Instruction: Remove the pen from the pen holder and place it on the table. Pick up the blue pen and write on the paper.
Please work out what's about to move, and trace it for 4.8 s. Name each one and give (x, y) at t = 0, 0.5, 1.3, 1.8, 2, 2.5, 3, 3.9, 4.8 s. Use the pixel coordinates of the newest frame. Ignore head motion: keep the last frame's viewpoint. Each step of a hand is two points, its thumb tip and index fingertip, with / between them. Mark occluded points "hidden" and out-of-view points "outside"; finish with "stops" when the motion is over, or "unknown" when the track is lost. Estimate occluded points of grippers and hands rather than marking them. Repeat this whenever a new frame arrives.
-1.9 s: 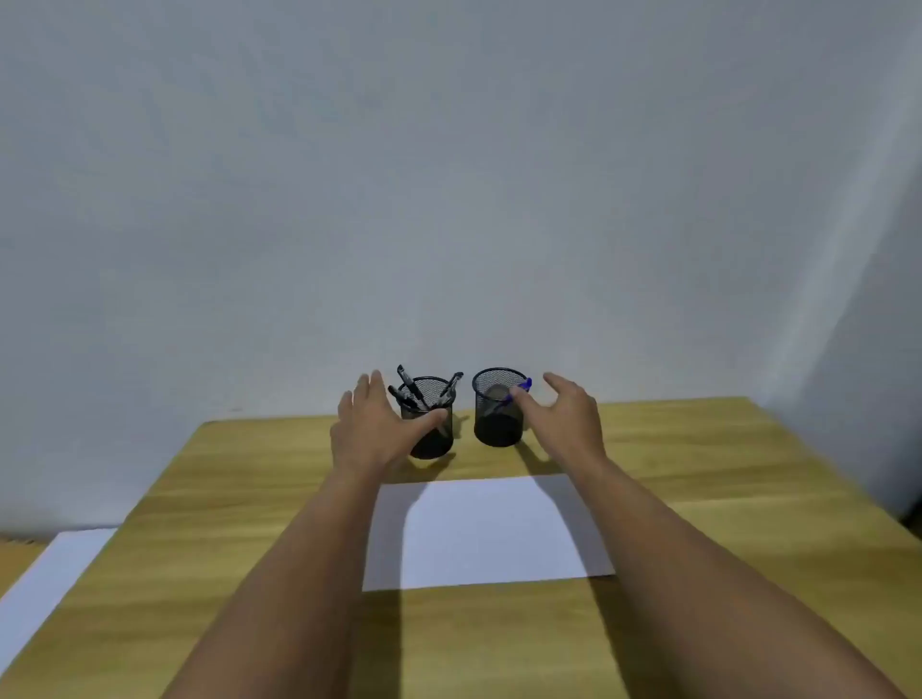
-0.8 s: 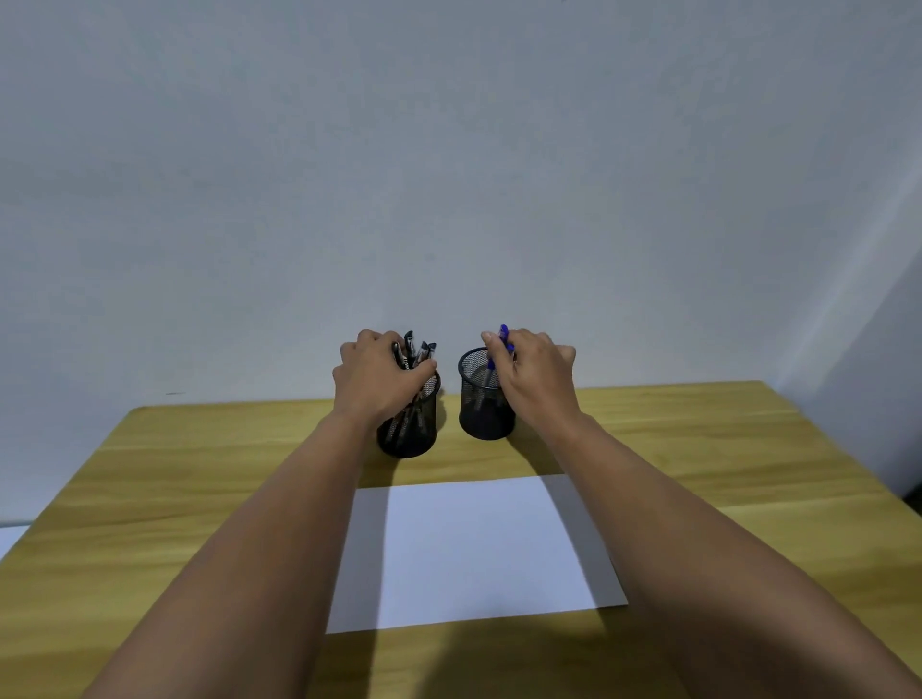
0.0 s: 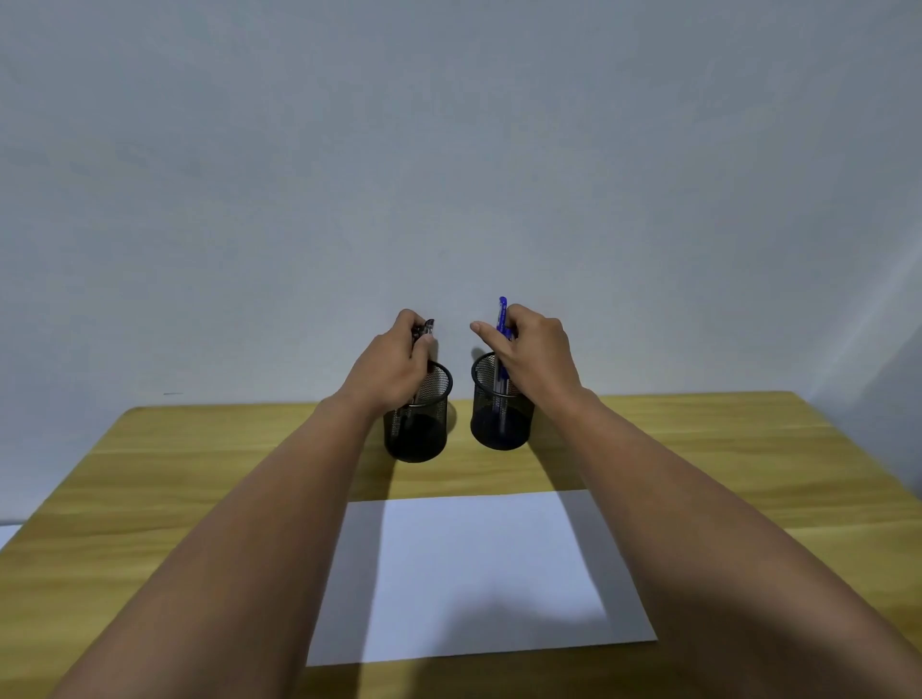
bunch of black pens: (416, 369) (415, 359) (286, 279) (168, 434) (191, 471) (203, 475) (178, 559) (182, 554) (82, 598)
blue pen: (503, 352) (502, 349) (454, 247) (297, 463) (292, 520) (286, 522) (286, 523) (285, 526) (419, 434)
blue pen: (500, 346) (498, 345) (453, 205) (266, 440) (262, 506) (250, 521) (250, 527) (218, 531) (218, 531)
left hand: (429, 333)/(426, 337) (418, 320)/(421, 319) (303, 190)/(312, 193) (185, 429)/(186, 437) (201, 470)/(191, 473) (211, 474)/(199, 450) (224, 478)/(201, 454) (206, 477)/(202, 453) (318, 465)/(335, 474)
right hand: (475, 324)/(514, 346) (472, 324)/(516, 345) (420, 144)/(485, 198) (248, 376)/(310, 401) (252, 452)/(295, 463) (262, 473)/(289, 461) (278, 462)/(300, 456) (271, 494)/(285, 488) (458, 437)/(446, 424)

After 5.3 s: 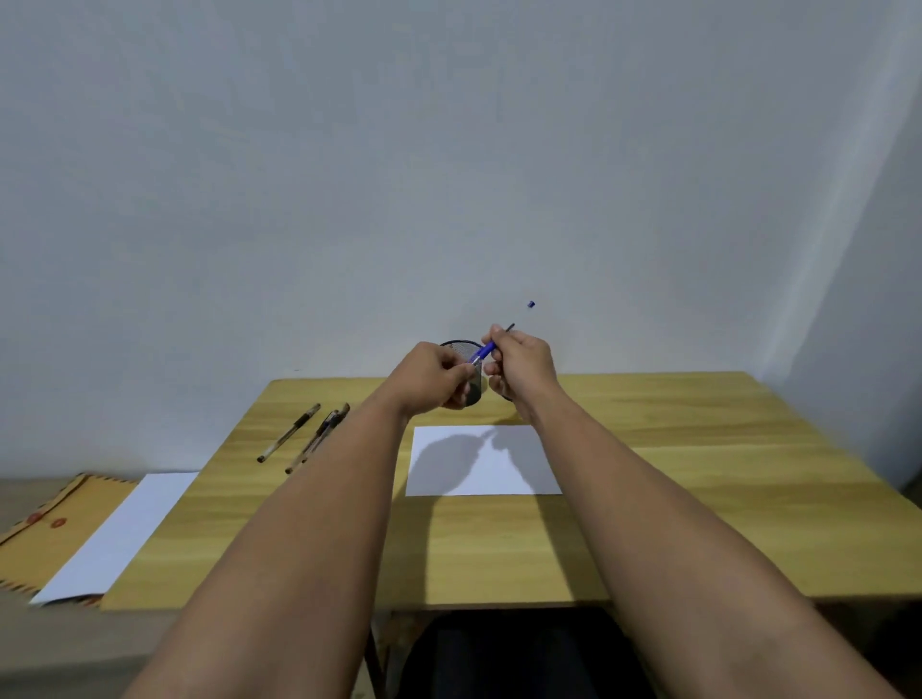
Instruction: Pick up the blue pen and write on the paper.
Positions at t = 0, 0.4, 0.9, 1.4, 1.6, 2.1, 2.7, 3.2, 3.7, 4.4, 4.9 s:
blue pen: (500, 336) (527, 309) (498, 340) (488, 391) (477, 397) (450, 403) (451, 412) stops
blue pen cap: hidden (408, 401) (397, 417) stops
left hand: (464, 370)/(460, 390) (400, 408)/(401, 412) (394, 418)/(387, 404) (426, 470)/(405, 423) (425, 468)/(407, 418) (429, 478)/(413, 429) (429, 475)/(412, 424) (428, 476)/(412, 426) stops
right hand: (500, 331)/(489, 344) (521, 307)/(509, 319) (489, 339)/(480, 350) (467, 386)/(466, 395) (457, 394)/(453, 400) (432, 395)/(431, 410) (424, 408)/(432, 425) (424, 413)/(432, 431) (424, 405)/(431, 421) (422, 406)/(430, 428) (428, 410)/(435, 430)

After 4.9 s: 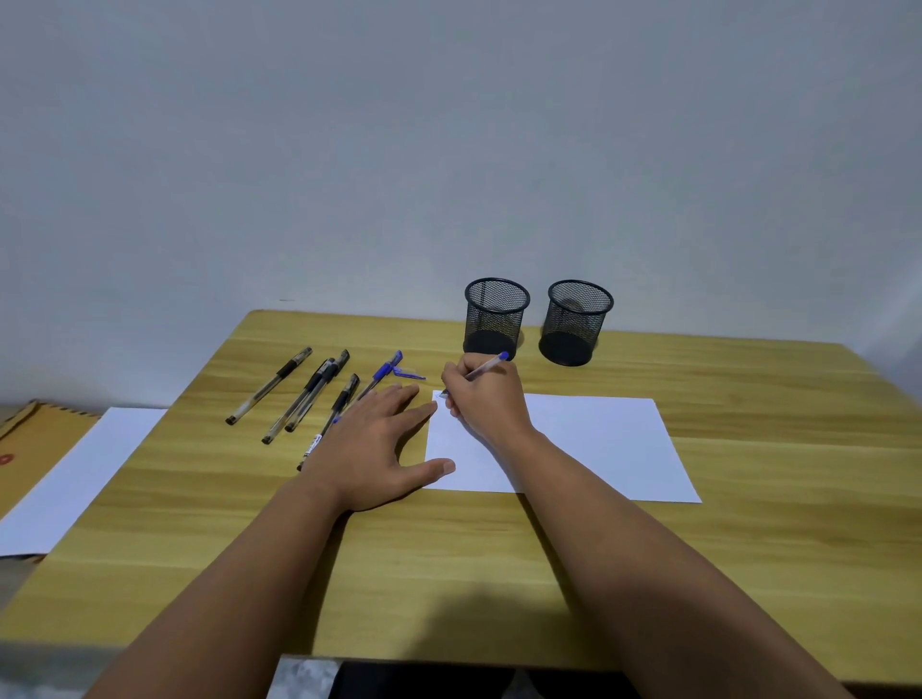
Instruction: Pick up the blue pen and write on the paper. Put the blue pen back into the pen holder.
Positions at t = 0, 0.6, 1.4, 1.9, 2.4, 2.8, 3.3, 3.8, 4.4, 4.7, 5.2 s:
blue pen: (477, 373) (481, 370) (486, 368) (541, 314) (517, 333) (496, 359) (529, 348) (569, 363) (652, 229) (614, 269) (597, 286)
blue pen cap: (409, 375) (409, 375) (409, 375) (409, 375) (408, 376) (420, 355) (445, 336) (501, 345) hidden hidden hidden
left hand: (448, 460)/(435, 398) (449, 460)/(434, 397) (449, 459)/(436, 397) (424, 410)/(417, 383) (399, 374)/(410, 366) (409, 358)/(417, 354) (437, 339)/(447, 337) (480, 345)/(490, 345) (600, 314)/(554, 264) (601, 325)/(554, 301) (584, 313)/(535, 286)
right hand: (451, 370)/(459, 397) (458, 367)/(466, 396) (468, 364)/(472, 391) (554, 286)/(511, 306) (507, 333)/(504, 330) (493, 363)/(491, 362) (521, 349)/(518, 346) (548, 362)/(549, 356) (620, 257)/(635, 247) (593, 286)/(598, 278) (596, 253)/(598, 230)

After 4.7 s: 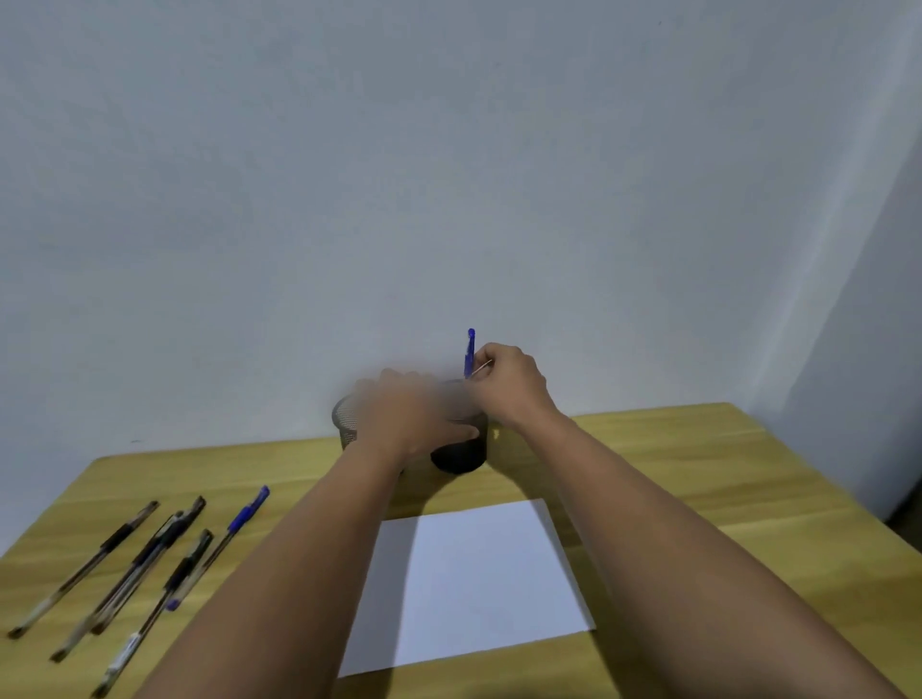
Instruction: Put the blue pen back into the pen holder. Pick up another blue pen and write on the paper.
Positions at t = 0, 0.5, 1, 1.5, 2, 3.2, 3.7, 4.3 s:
blue pen: (470, 378) (457, 398) (442, 422) stops
blue pen: (219, 548) (219, 548) (219, 548) (247, 542) (331, 493) (420, 431) (371, 526) (373, 526)
left hand: (478, 430)/(434, 407) (452, 423)/(406, 396) (172, 509)/(176, 495) (186, 530)/(195, 526) (273, 489)/(279, 490) (280, 534)/(278, 535) (313, 599)/(300, 555) (317, 641)/(301, 546)
right hand: (466, 389)/(469, 380) (458, 358)/(461, 333) (253, 482)/(261, 485) (238, 504)/(259, 503) (337, 475)/(338, 481) (395, 417)/(407, 433) (331, 502)/(350, 537) (337, 510)/(345, 541)

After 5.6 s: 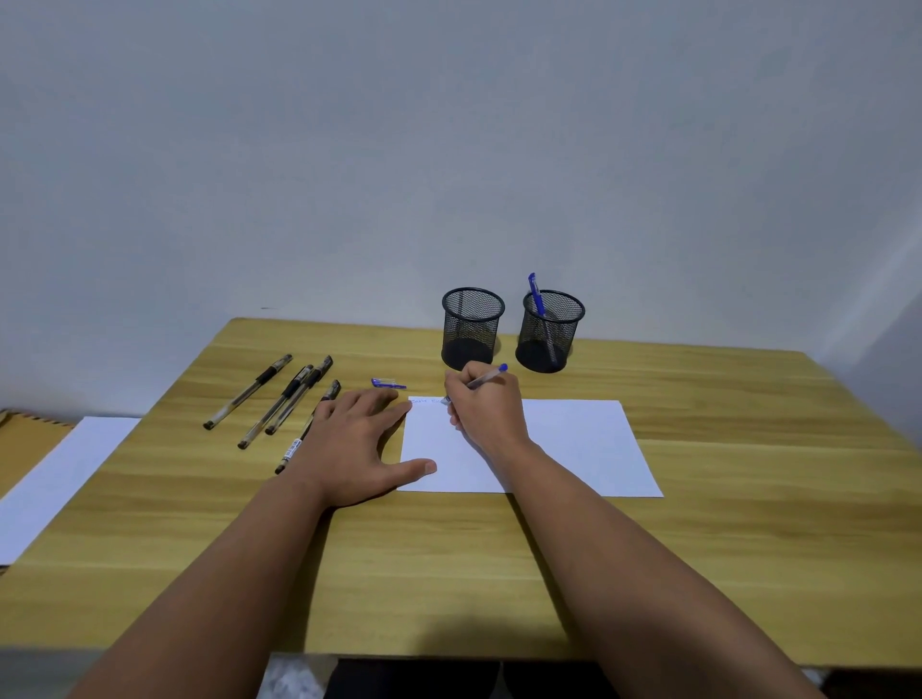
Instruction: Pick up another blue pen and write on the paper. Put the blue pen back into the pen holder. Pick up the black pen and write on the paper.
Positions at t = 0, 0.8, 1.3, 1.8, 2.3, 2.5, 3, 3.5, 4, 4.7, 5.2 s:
blue pen: (477, 383) (496, 377) (519, 321) (507, 351) (548, 353) (554, 357) (611, 310) (575, 270) (560, 315) stops
black pen with white label: (308, 427) (308, 427) (308, 427) (308, 427) (308, 427) (308, 427) (308, 427) (308, 427) (308, 427) (304, 427) (363, 366)
blue pen cap: (388, 383) (388, 383) (388, 384) (426, 343) (494, 343) (516, 351) hidden hidden hidden hidden hidden
left hand: (429, 460)/(411, 398) (429, 461)/(410, 397) (382, 383)/(388, 363) (412, 346)/(422, 345) (467, 342)/(486, 348) (490, 346)/(507, 355) (584, 280)/(586, 263) (580, 329)/(522, 312) (572, 308)/(509, 300) (261, 394)/(264, 383) (307, 361)/(308, 349)
right hand: (452, 377)/(462, 403) (471, 361)/(480, 391) (520, 312)/(512, 316) (513, 351)/(506, 348) (565, 354)/(555, 350) (572, 362)/(562, 356) (616, 324)/(608, 325) (569, 280)/(577, 281) (567, 258)/(585, 237) (309, 404)/(343, 405) (363, 360)/(371, 381)

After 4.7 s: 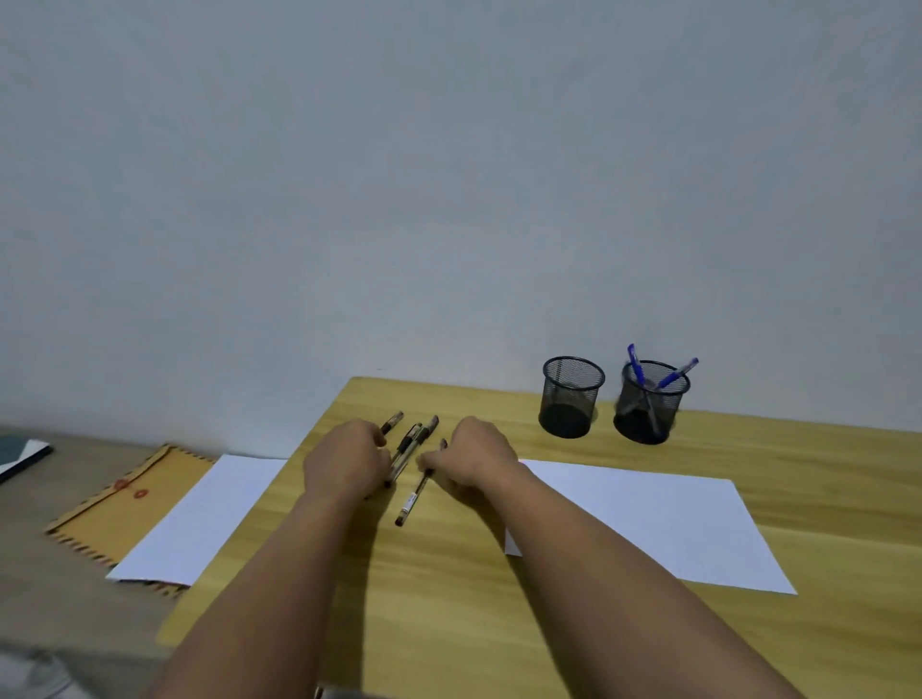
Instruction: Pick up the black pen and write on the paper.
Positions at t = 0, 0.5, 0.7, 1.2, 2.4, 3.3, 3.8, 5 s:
black pen with white label: (422, 483) (479, 431) (553, 428) (723, 394) (628, 439) (600, 445) (595, 451) (602, 448)
left hand: (382, 448)/(383, 439) (426, 422)/(425, 411) (499, 421)/(504, 403) (623, 405)/(608, 416) (529, 483)/(508, 443) (542, 529)/(511, 455) stops
right hand: (421, 461)/(451, 463) (473, 424)/(480, 443) (531, 412)/(528, 420) (653, 376)/(648, 398) (578, 422)/(586, 453) (549, 430)/(566, 458) (554, 444)/(561, 468) (573, 443)/(587, 470)

